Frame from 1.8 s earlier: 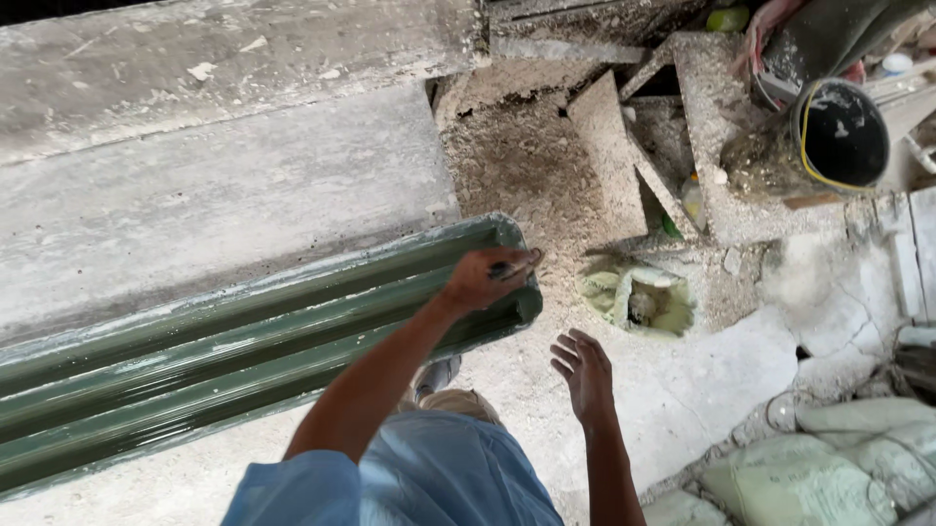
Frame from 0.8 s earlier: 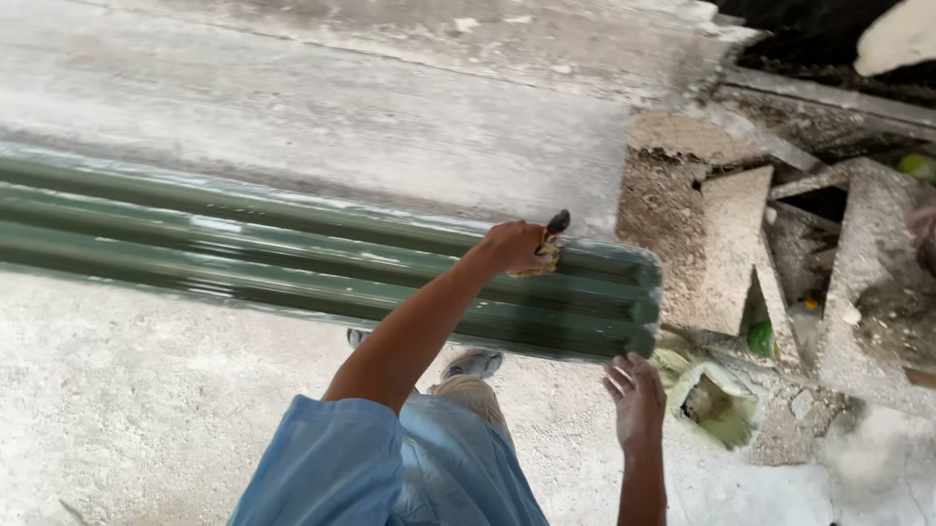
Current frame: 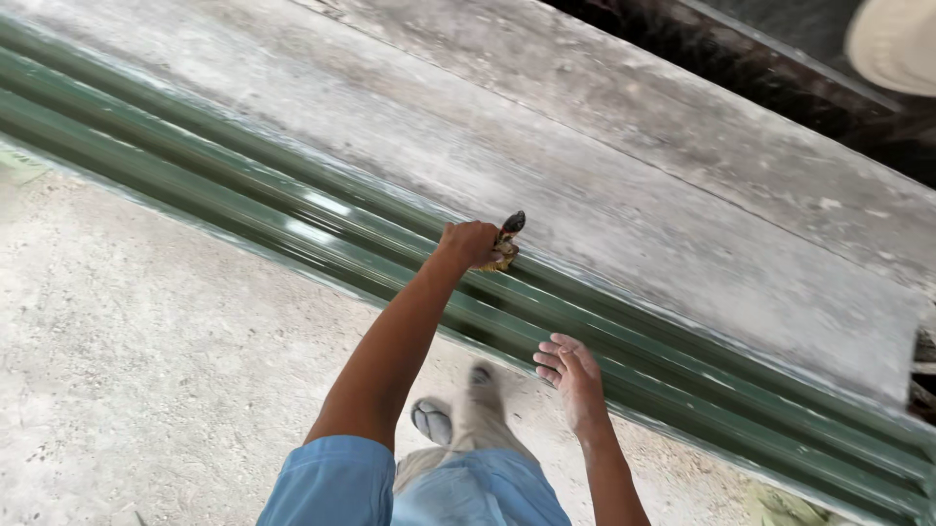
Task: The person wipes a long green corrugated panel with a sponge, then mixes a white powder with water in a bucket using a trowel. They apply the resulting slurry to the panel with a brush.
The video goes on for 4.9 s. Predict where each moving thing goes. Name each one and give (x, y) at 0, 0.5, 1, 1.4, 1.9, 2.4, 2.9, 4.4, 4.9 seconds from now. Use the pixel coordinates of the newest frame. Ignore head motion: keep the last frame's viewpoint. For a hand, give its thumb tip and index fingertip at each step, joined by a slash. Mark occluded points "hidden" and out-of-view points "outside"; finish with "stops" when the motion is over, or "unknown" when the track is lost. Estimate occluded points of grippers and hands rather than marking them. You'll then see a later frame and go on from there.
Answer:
paintbrush with yellow sponge: (505, 245) (375, 194) (207, 111) (122, 72) (106, 41) (74, 57) (256, 168) (785, 400) outside
left hand: (502, 262)/(491, 244) (367, 205)/(354, 190) (203, 126)/(186, 116) (114, 85)/(103, 71) (81, 34)/(86, 39) (80, 47)/(105, 45) (255, 172)/(267, 147) (763, 396)/(807, 384) outside
right hand: (566, 351)/(556, 339) (444, 262)/(437, 256) (345, 183)/(342, 181) (266, 157)/(268, 153) (266, 174)/(273, 171) (279, 207)/(287, 205) (319, 284)/(326, 277) outside outside

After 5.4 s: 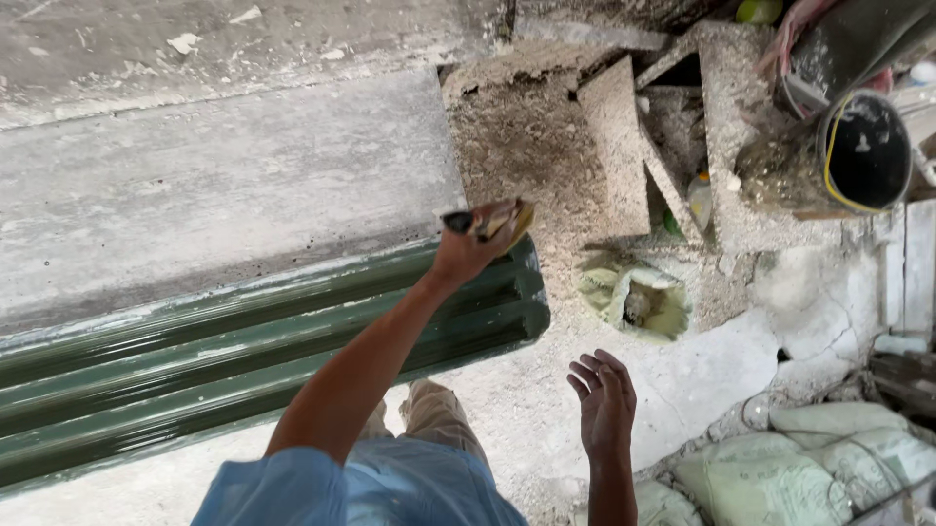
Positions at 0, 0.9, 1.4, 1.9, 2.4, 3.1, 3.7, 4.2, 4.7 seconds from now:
paintbrush with yellow sponge: (494, 224) (213, 263) outside outside outside outside outside outside outside
left hand: (521, 233)/(518, 214) (206, 279)/(206, 256) outside outside outside outside outside outside outside
right hand: (605, 367)/(598, 351) (354, 283)/(349, 273) (60, 340)/(60, 333) outside outside outside outside outside outside

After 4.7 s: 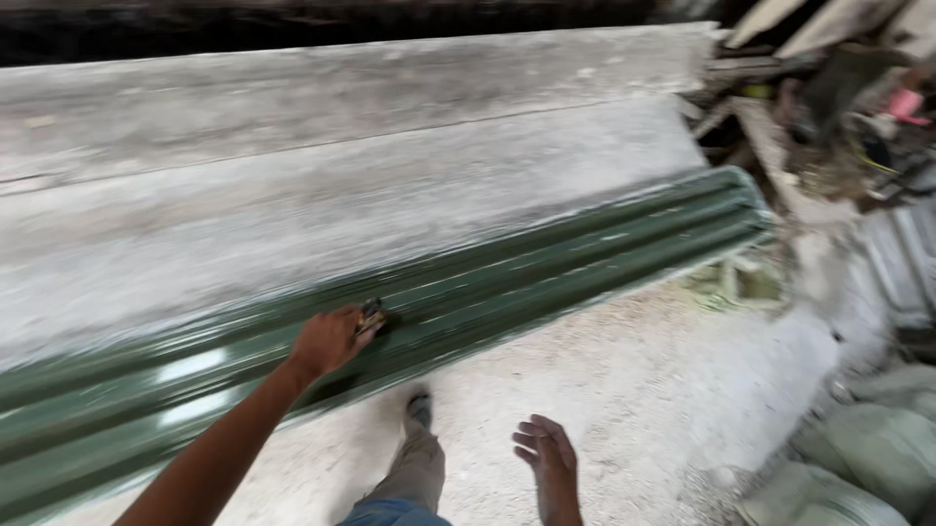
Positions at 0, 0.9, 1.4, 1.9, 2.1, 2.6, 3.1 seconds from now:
paintbrush with yellow sponge: (369, 317) (702, 224) (767, 193) (750, 178) (773, 194) (790, 209) (704, 257)
left hand: (376, 328)/(361, 316) (701, 236)/(696, 218) (775, 198)/(767, 181) (756, 185)/(763, 171) (777, 193)/(788, 177) (794, 218)/(799, 193) (706, 264)/(703, 242)
right hand: (542, 429)/(532, 417) (751, 338)/(736, 331) (810, 321)/(793, 315) (811, 285)/(796, 281) (809, 284)/(794, 279) (816, 282)/(803, 276) (761, 256)/(753, 244)

